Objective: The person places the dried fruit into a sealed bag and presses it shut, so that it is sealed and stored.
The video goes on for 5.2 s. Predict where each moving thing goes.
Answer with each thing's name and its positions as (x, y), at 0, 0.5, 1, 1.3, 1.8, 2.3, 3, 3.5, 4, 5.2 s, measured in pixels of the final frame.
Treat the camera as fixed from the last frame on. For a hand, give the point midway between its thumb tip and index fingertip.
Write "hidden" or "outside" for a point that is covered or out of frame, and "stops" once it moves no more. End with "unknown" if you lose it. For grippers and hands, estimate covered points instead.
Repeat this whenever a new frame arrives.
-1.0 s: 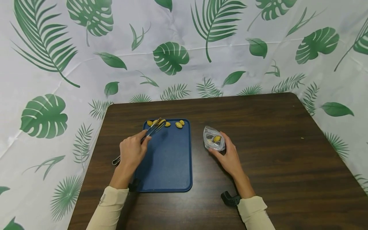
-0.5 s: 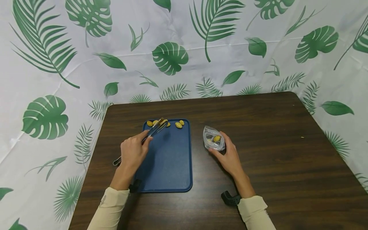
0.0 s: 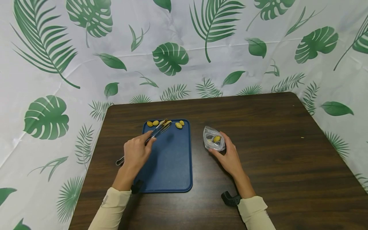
metal tongs: (152, 135) (157, 136) (162, 136) (165, 137) (170, 137) (174, 138) (180, 140) (185, 141) (189, 140) (189, 137)
yellow dried fruit: (168, 123) (173, 124) (178, 125) (181, 126) (186, 127) (191, 129) (197, 131) (202, 132) (206, 133) (212, 137)
left hand: (156, 135) (161, 136) (166, 136) (169, 137) (174, 138) (177, 139) (184, 140) (189, 141) (193, 141) (194, 138)

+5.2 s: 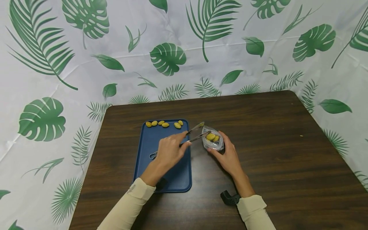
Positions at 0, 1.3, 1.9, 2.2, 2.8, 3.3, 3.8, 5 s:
metal tongs: (187, 137) (175, 135) (172, 135) (169, 134) (168, 134) (168, 134) (167, 133) (165, 134)
left hand: (192, 138) (181, 134) (177, 133) (174, 133) (173, 133) (172, 133) (171, 132) (169, 133)

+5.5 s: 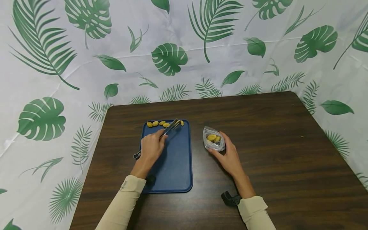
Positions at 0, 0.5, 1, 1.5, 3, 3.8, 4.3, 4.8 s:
metal tongs: (163, 134) (163, 134) (164, 134) (163, 135) (166, 134) (168, 134) (171, 135) (174, 136)
yellow dried fruit: (177, 123) (179, 123) (180, 123) (180, 123) (183, 121) (186, 122) (189, 124) (193, 125)
left hand: (168, 133) (169, 133) (169, 133) (169, 134) (172, 133) (174, 133) (176, 134) (180, 135)

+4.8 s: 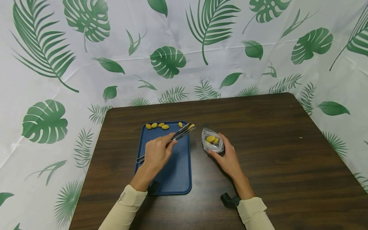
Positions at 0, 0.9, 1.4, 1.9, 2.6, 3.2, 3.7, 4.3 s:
metal tongs: (173, 138) (178, 140) (181, 140) (184, 141) (187, 142) (190, 142) (186, 140) (176, 137)
yellow dried fruit: (191, 127) (196, 129) (199, 130) (201, 131) (205, 133) (207, 137) stops
left hand: (179, 137) (183, 140) (185, 141) (188, 141) (192, 142) (194, 142) (190, 140) (182, 136)

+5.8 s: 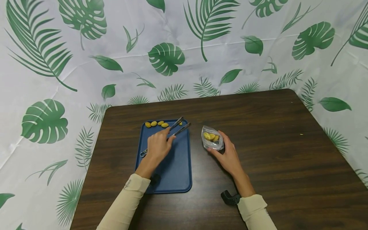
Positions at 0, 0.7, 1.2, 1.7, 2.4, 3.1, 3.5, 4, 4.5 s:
metal tongs: (170, 132) (169, 132) (169, 131) (169, 132) (166, 131) (162, 132) stops
left hand: (175, 131) (174, 130) (173, 130) (172, 131) (171, 131) (168, 134) stops

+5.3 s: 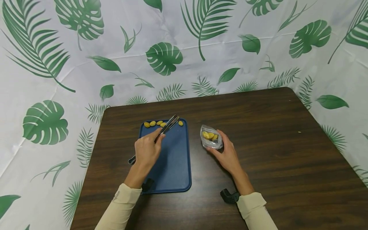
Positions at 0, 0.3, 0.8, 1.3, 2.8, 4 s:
metal tongs: (160, 132) (161, 132) (164, 134) (166, 135) (161, 132) (170, 134)
yellow dried fruit: (181, 123) (181, 123) (181, 123) (180, 125) (178, 118) (188, 121)
left hand: (166, 131) (166, 131) (169, 132) (171, 133) (166, 129) (175, 133)

